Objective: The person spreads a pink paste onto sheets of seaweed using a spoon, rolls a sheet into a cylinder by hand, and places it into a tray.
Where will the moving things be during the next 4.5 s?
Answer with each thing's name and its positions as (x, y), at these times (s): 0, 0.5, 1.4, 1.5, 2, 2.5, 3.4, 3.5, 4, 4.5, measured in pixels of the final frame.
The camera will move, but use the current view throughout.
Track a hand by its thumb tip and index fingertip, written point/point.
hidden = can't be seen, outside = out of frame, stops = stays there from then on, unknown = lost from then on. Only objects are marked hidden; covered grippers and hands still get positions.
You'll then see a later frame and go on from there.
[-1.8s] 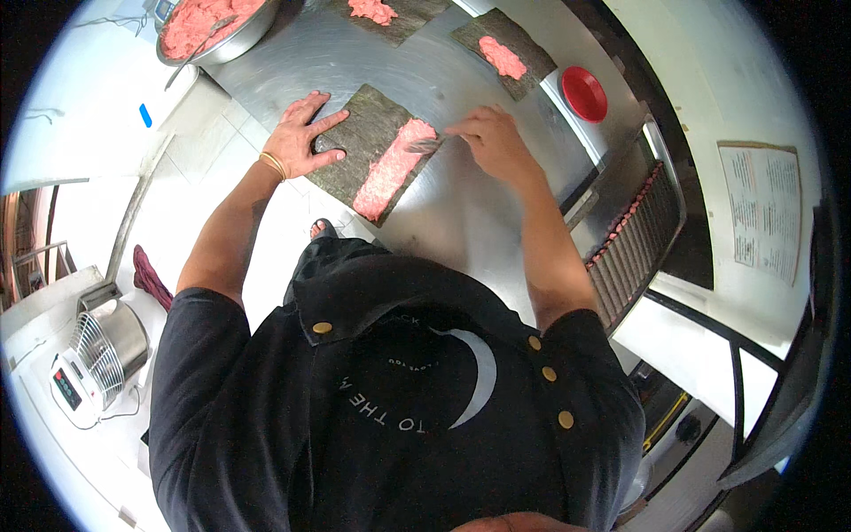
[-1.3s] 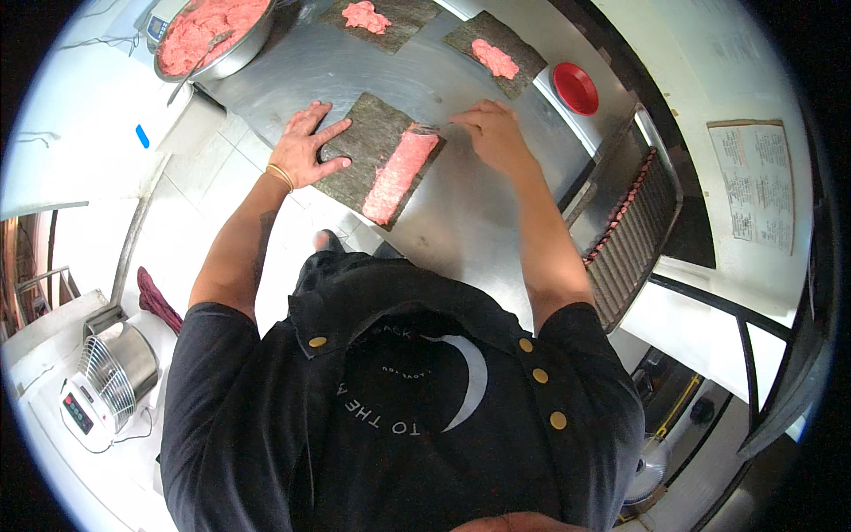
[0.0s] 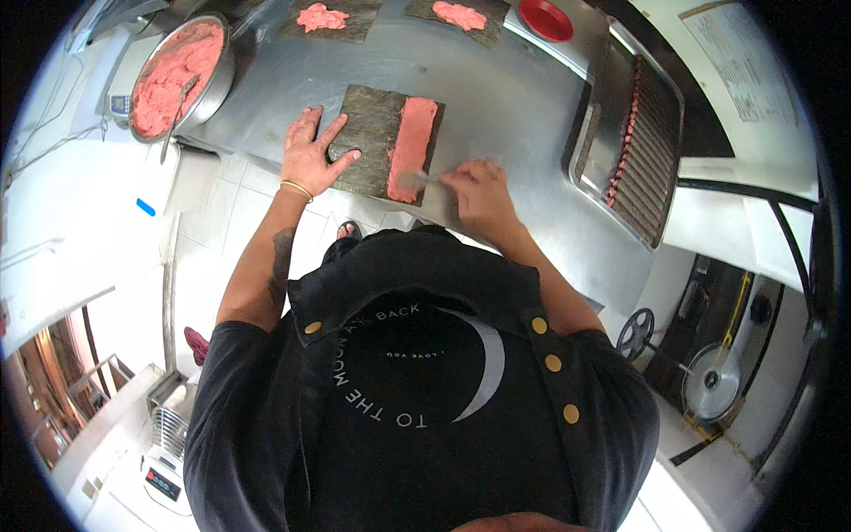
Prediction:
metal spoon: (427, 180) (447, 181) (428, 212) (437, 198) (494, 100) (428, 141) (541, 56) (502, 79) (449, 138) (448, 152)
left hand: (355, 154)/(343, 115) (360, 153)/(357, 118) (360, 156)/(363, 126) (359, 158)/(363, 126) (349, 162)/(352, 130) (341, 164)/(344, 133) (335, 191)/(304, 176) (342, 190)/(328, 165) (372, 153)/(375, 116) (384, 156)/(384, 115)
right hand: (459, 189)/(444, 179) (472, 204)/(462, 188) (448, 234)/(440, 220) (459, 224)/(452, 208) (513, 117)/(509, 104) (466, 149)/(452, 141) (551, 75)/(551, 68) (521, 97)/(520, 90) (462, 158)/(462, 154) (455, 157)/(457, 154)

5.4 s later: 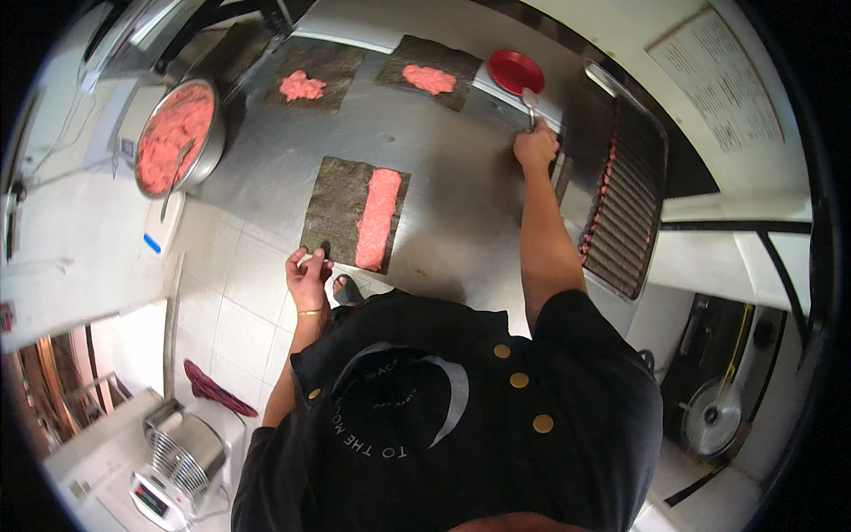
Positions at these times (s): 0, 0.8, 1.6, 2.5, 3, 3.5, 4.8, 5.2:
metal spoon: (531, 110) (539, 130) (539, 130) (539, 130) (539, 130) (539, 130) hidden hidden
seaweed sheet with pink paste: (356, 213) (350, 202) (394, 222) (418, 229) stops
left hand: (318, 251)/(304, 248) (328, 232)/(326, 223) (361, 200)/(367, 198) (372, 269)/(373, 263) (380, 272)/(381, 266) (377, 271)/(376, 269) (382, 283)/(396, 261) (383, 282)/(400, 253)
right hand: (530, 128)/(542, 118) (359, 167)/(358, 153) (423, 231)/(425, 228) (430, 294)/(430, 291) (428, 287)/(430, 280) (426, 294)/(428, 286) (383, 288)/(405, 256) (389, 287)/(414, 257)

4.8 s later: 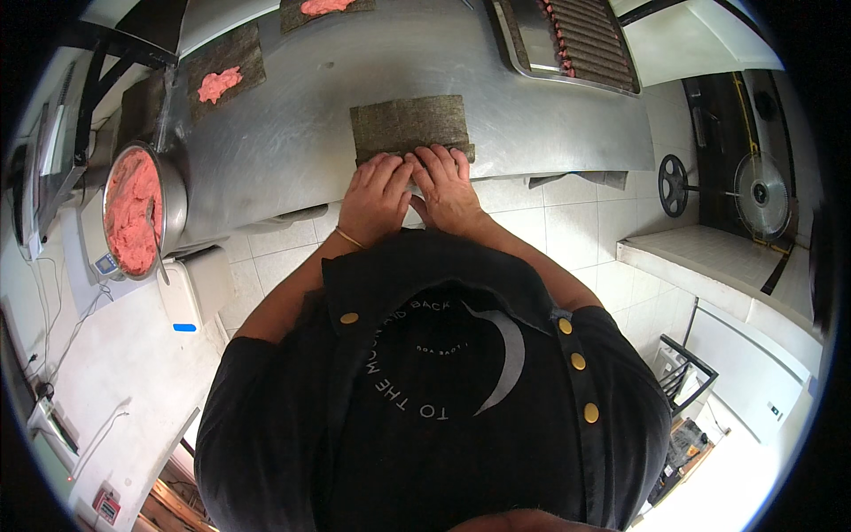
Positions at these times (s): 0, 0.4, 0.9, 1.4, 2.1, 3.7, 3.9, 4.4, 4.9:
left hand: (405, 194)/(405, 163) (405, 193)/(404, 156) (408, 169)/(407, 148) (413, 169)/(412, 147) (380, 173)/(378, 148) (381, 175)/(381, 150) (385, 173)/(384, 144) (408, 167)/(404, 148) (409, 160)/(406, 143)
right hand: (409, 199)/(410, 156) (414, 195)/(419, 152) (421, 180)/(424, 141) (430, 166)/(428, 147) (454, 165)/(451, 142) (450, 164)/(445, 141) (443, 166)/(440, 140) (425, 168)/(419, 145) (423, 159)/(420, 142)

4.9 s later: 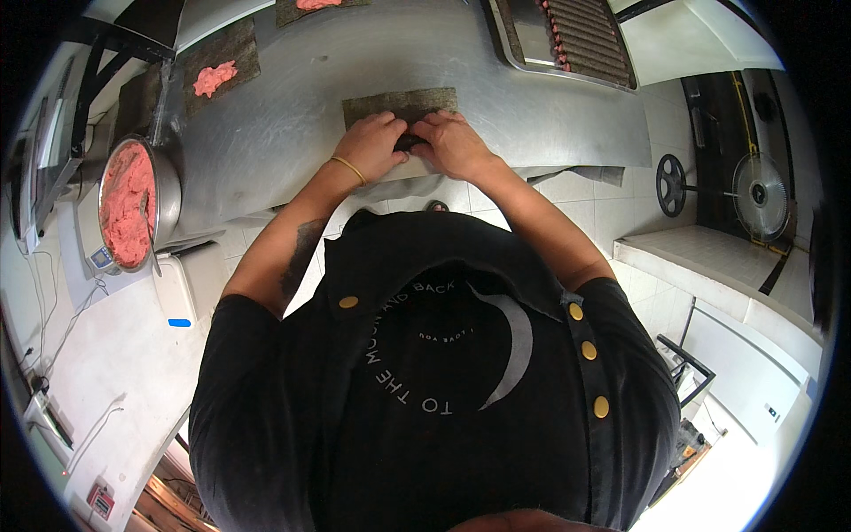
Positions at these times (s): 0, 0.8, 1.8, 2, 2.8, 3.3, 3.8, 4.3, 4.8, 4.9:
left hand: (402, 154)/(399, 136) (397, 151)/(397, 130) (368, 163)/(371, 137) (365, 164)/(365, 134) (334, 174)/(331, 151) (399, 160)/(399, 145) (397, 155)/(399, 140) (383, 157)/(392, 136) (392, 155)/(398, 132) (393, 153)/(398, 134)
right hand: (415, 153)/(413, 135) (411, 155)/(411, 129) (444, 151)/(437, 131) (453, 152)/(451, 127) (477, 156)/(478, 134) (425, 161)/(418, 135) (428, 156)/(417, 136) (433, 151)/(419, 132) (426, 149)/(412, 129) (426, 148)/(412, 127)

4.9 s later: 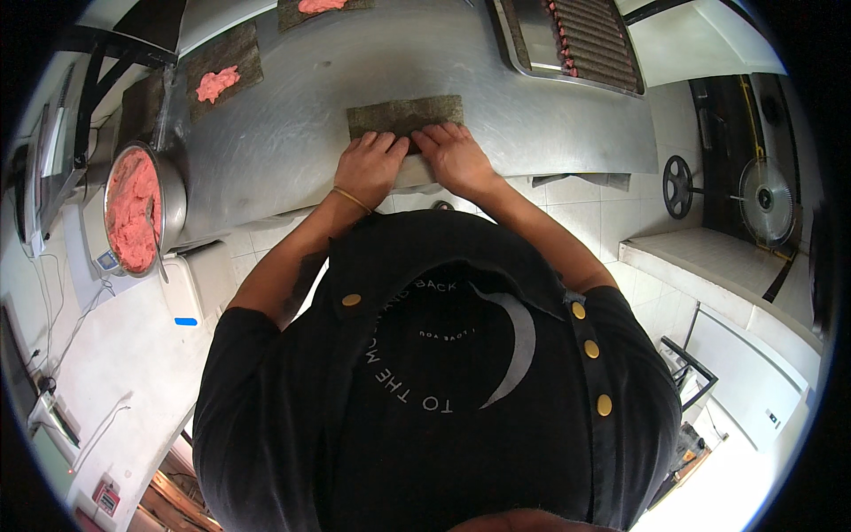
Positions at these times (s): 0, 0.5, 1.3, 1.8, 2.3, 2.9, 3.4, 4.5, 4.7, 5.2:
seaweed sheet with pink paste: (407, 126) (407, 124) (406, 123) (405, 118) (396, 128) (405, 132) (422, 121) (427, 113) stops
left hand: (397, 160)/(403, 141) (403, 159)/(406, 135) (400, 165)/(402, 133) (399, 139)/(400, 116) (393, 156)/(392, 134) (408, 160)/(398, 137) (389, 164)/(373, 140) (395, 172)/(377, 137) stops
right hand: (431, 155)/(417, 133) (429, 157)/(416, 133) (426, 151)/(415, 124) (425, 133)/(415, 113) (409, 150)/(401, 130) (426, 146)/(419, 129) outside (386, 141)/(386, 122) (382, 157)/(382, 130) (402, 145)/(409, 117)

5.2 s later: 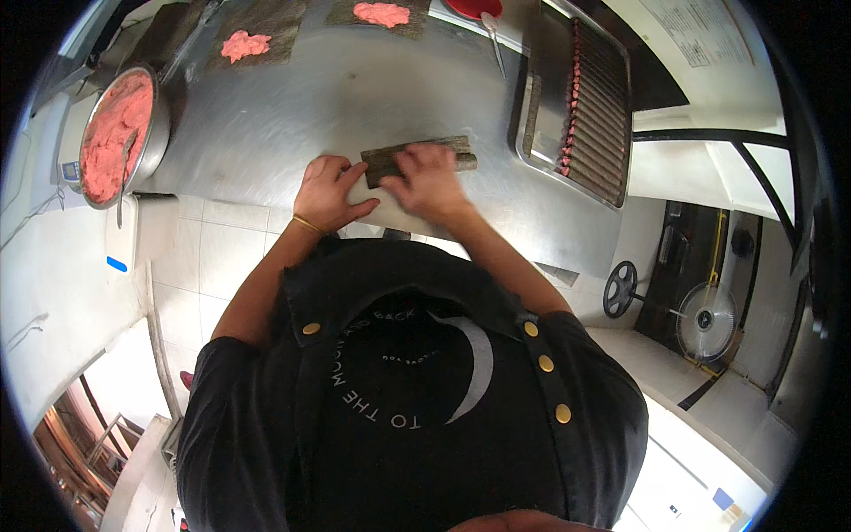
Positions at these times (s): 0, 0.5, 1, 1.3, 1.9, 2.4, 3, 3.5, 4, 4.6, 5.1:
seaweed sheet with pink paste: (419, 162) (416, 162) (401, 157) (404, 156) (405, 149) (415, 147) (460, 199) (460, 202) (338, 187) (284, 202) (304, 190)
left hand: (371, 202)/(364, 166) (379, 196)/(369, 160) (391, 173)/(381, 162) (403, 170)/(398, 149) (395, 160)/(393, 142) (406, 158)/(406, 140) (440, 204)/(447, 190) (430, 207)/(437, 191) (321, 201)/(322, 178) (265, 207)/(266, 200) (291, 208)/(283, 177)
right hand: (385, 182)/(401, 157) (443, 174)/(453, 144) (418, 170)/(416, 150) (417, 167)/(409, 149) (420, 157)/(410, 138) (430, 154)/(425, 141) (473, 212)/(475, 194) (483, 223)/(489, 200) (358, 200)/(358, 180) (305, 208)/(288, 184) (331, 192)/(318, 177)

